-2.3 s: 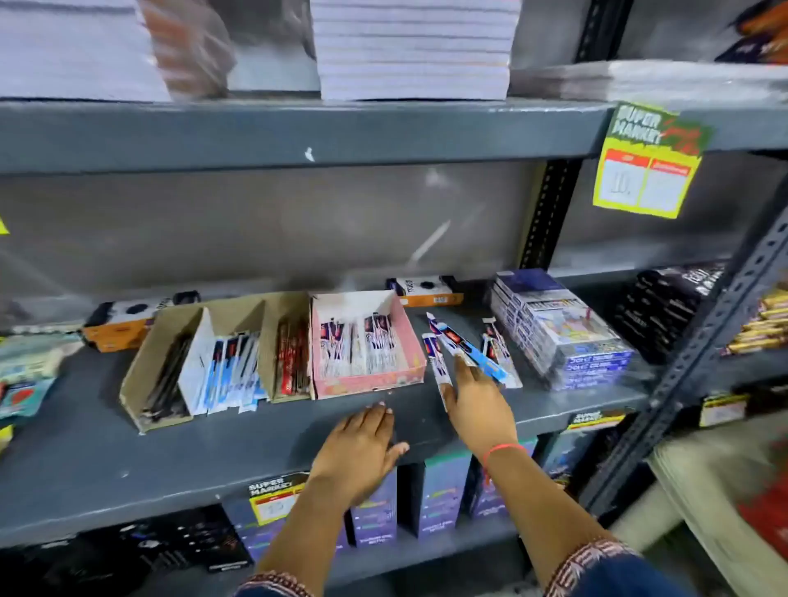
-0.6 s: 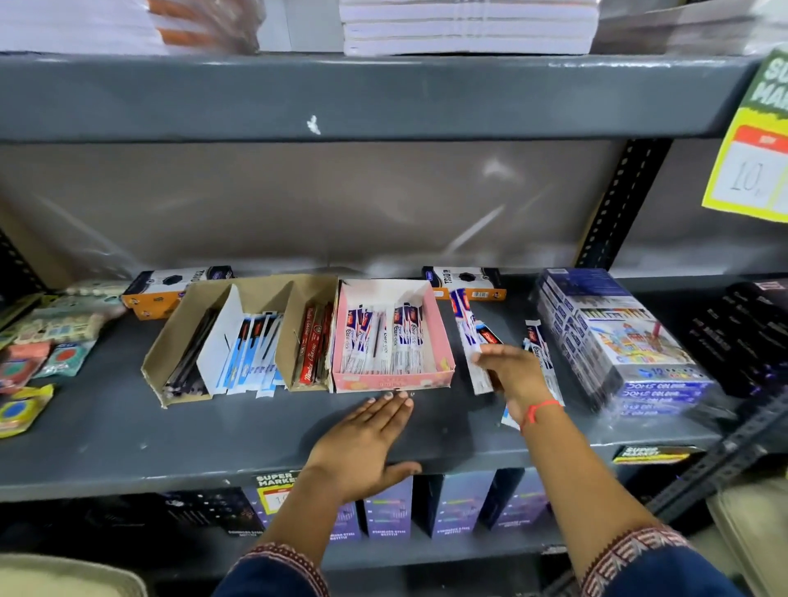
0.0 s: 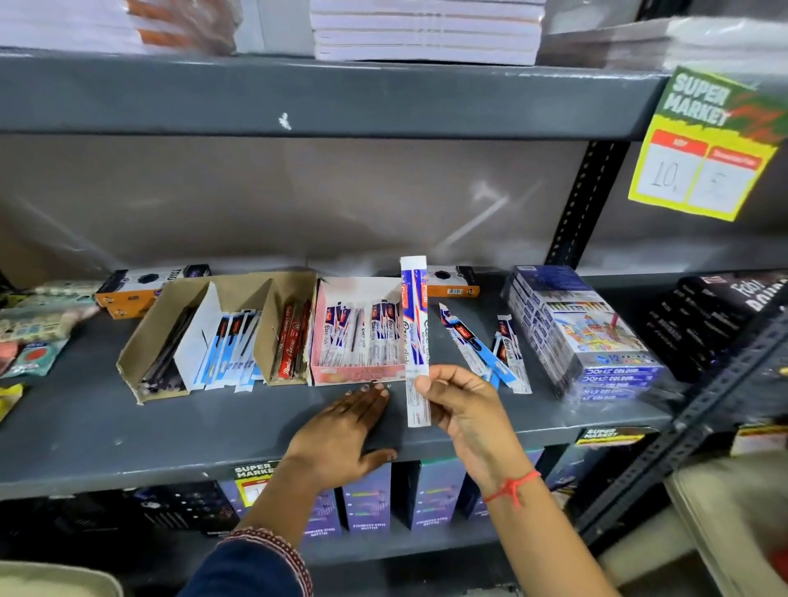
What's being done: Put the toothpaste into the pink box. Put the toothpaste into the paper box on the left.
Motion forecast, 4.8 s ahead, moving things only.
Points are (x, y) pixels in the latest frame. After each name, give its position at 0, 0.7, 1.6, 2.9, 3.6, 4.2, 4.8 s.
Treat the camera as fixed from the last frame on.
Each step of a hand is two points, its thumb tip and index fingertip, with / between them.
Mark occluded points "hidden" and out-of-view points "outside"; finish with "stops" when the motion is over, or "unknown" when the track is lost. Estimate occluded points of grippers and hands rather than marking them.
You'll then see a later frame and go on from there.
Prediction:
white and purple toothpaste packet: (416, 341) (369, 325) hidden hidden hidden hidden hidden
light blue toothpaste packet: (477, 346) (477, 346) (477, 346) (370, 346) (256, 373) (200, 355) (205, 338)
left hand: (397, 451)/(387, 379) (378, 418)/(364, 376) (372, 416)/(363, 381) (369, 417)/(364, 390) (278, 429)/(271, 409) (167, 432)/(162, 420) (168, 433)/(168, 420)
right hand: (414, 385)/(422, 378) (373, 348)/(380, 333) (422, 314)/(413, 320) (369, 382)/(372, 377) (265, 399)/(266, 391) (224, 375)/(201, 372) (230, 355)/(220, 366)

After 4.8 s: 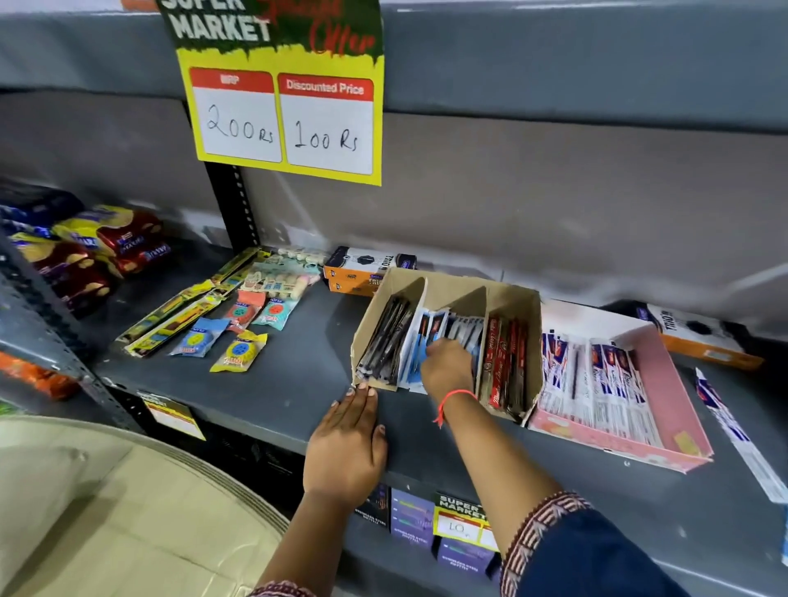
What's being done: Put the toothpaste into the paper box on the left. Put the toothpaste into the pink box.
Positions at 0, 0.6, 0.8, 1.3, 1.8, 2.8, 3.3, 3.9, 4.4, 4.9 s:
light blue toothpaste packet: outside outside outside outside outside (699, 430) (659, 430) (443, 380) (430, 343) (425, 347)
left hand: (378, 428)/(371, 409) (426, 430)/(385, 389) (477, 447)/(422, 404) (536, 448)/(473, 407) (535, 448)/(473, 405) (540, 456)/(472, 407) (527, 456)/(477, 404) (435, 446)/(410, 400) (379, 432)/(366, 417) (377, 431)/(366, 414)
right hand: (442, 364)/(429, 371) (593, 430)/(571, 410) (764, 511)/(742, 482) outside outside (644, 465)/(683, 461) (609, 462)/(636, 458) (452, 402)/(444, 371) (451, 359)/(434, 353) (446, 355)/(439, 356)

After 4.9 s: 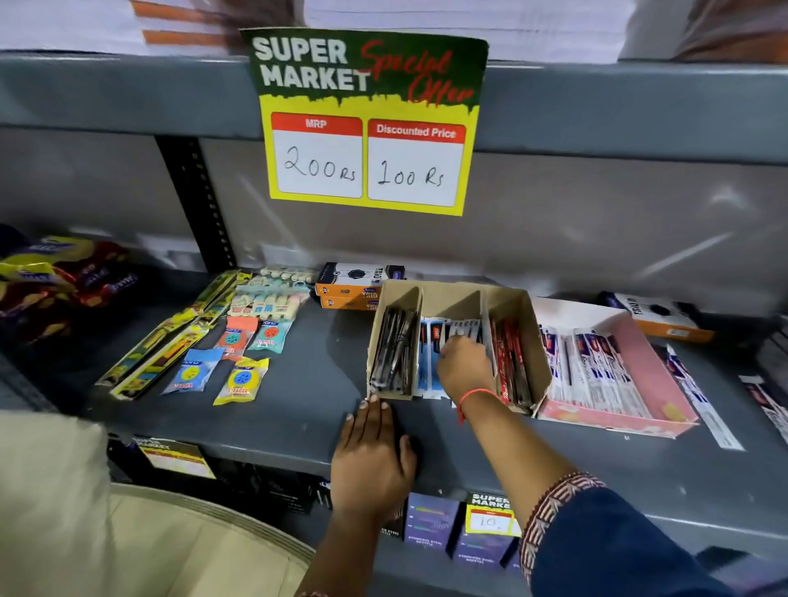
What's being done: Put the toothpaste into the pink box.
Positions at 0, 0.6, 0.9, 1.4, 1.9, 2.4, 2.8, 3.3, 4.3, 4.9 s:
white and purple toothpaste packet: (702, 399) (702, 399) (702, 399) (708, 393) (748, 334) (667, 355) (631, 364) (615, 355) hidden hidden
white and purple toothpaste packet: (770, 409) (770, 409) (770, 409) (770, 409) (770, 409) (770, 409) (770, 409) (770, 409) (753, 411) (749, 362)
left hand: (402, 442)/(384, 427) (460, 443)/(410, 404) (525, 440)/(467, 402) (529, 440)/(470, 399) (524, 438)/(471, 400) (524, 438)/(472, 401) (525, 439)/(472, 401) stops
right hand: (455, 359)/(447, 361) (717, 387)/(702, 375) (717, 423)/(726, 424) (717, 429)/(715, 425) (709, 380)/(740, 381) (638, 412)/(679, 413) (611, 419)/(640, 414) (645, 386)/(625, 377) outside (741, 380)/(764, 372)

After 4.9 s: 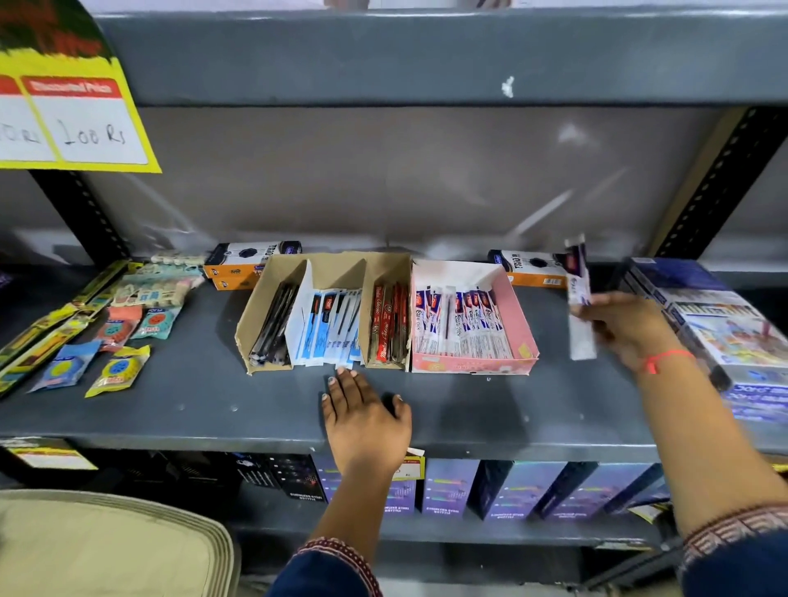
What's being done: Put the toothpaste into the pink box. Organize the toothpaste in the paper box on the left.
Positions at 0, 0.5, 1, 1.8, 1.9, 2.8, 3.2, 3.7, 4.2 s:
white and purple toothpaste packet: (579, 299) (462, 315) (455, 317) (488, 311) (487, 308) hidden hidden hidden hidden
left hand: (391, 394)/(348, 364) (392, 394)/(347, 362) (392, 392)/(347, 364) (394, 395)/(347, 364) (394, 396)/(350, 378) (396, 401)/(354, 388) (395, 397)/(347, 374) (397, 407)/(358, 396) (395, 396)/(349, 375)
right hand: (572, 316)/(583, 306) (456, 343)/(462, 333) (449, 347)/(453, 338) (497, 324)/(496, 317) (501, 324)/(496, 319) (453, 331)/(452, 323) (457, 323)/(458, 308) (464, 330)/(460, 324) (456, 314)/(451, 313)

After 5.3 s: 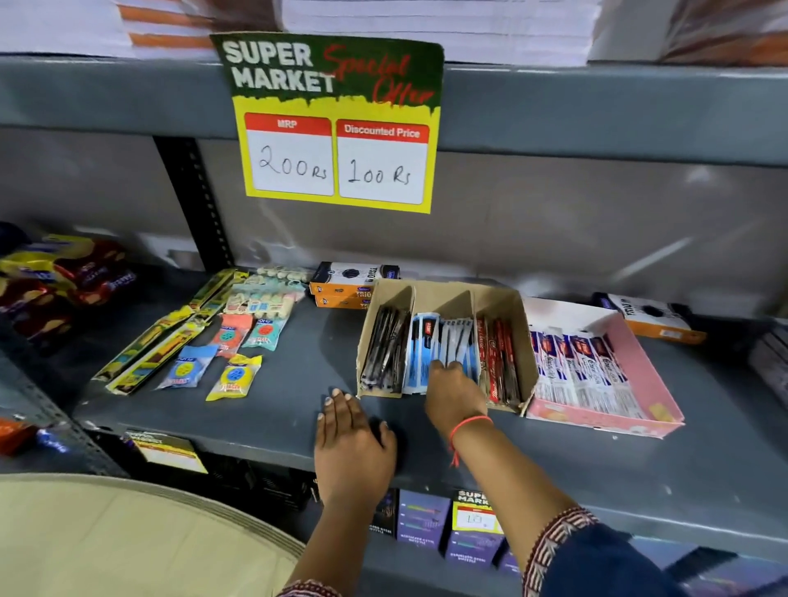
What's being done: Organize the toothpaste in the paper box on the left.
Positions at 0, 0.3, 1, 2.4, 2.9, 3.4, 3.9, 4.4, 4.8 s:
left hand: (381, 417)/(342, 385) (381, 422)/(343, 391) (382, 423)/(343, 403) (381, 429)/(347, 409) (381, 435)/(350, 420) stops
right hand: (445, 391)/(439, 368) (456, 390)/(443, 367) (456, 383)/(451, 368) (447, 369)/(444, 361) (413, 378)/(437, 352) (416, 370)/(439, 346) (426, 410)/(453, 370) (427, 394)/(444, 360) (415, 421)/(451, 385)

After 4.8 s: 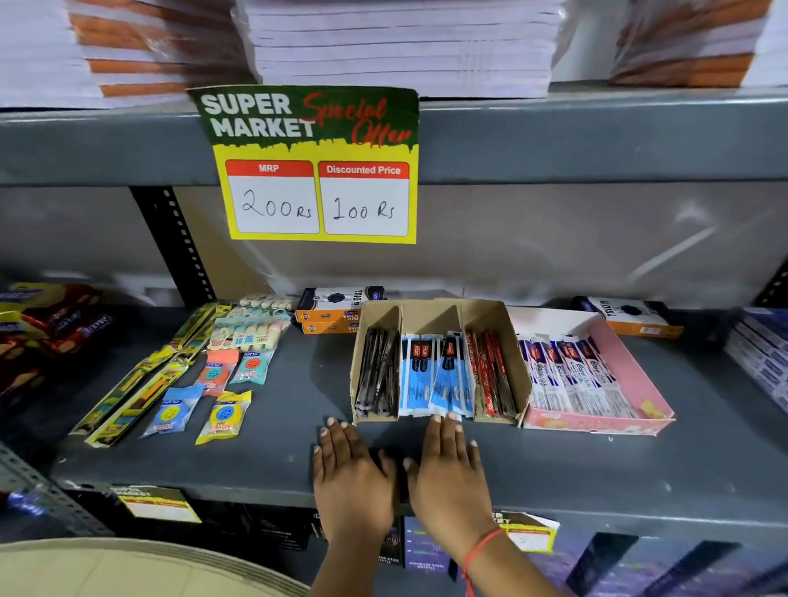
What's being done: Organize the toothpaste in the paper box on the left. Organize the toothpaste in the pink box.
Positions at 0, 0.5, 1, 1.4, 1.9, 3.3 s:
left hand: (381, 462)/(345, 452) (378, 454)/(344, 440) (464, 449)/(410, 415) (509, 483)/(454, 467) (503, 458)/(450, 465) (528, 435)/(471, 420)
right hand: (415, 444)/(447, 403) (425, 434)/(445, 458) (597, 392)/(596, 369) (559, 390)/(575, 371) (552, 377)/(568, 349) (668, 396)/(672, 369)

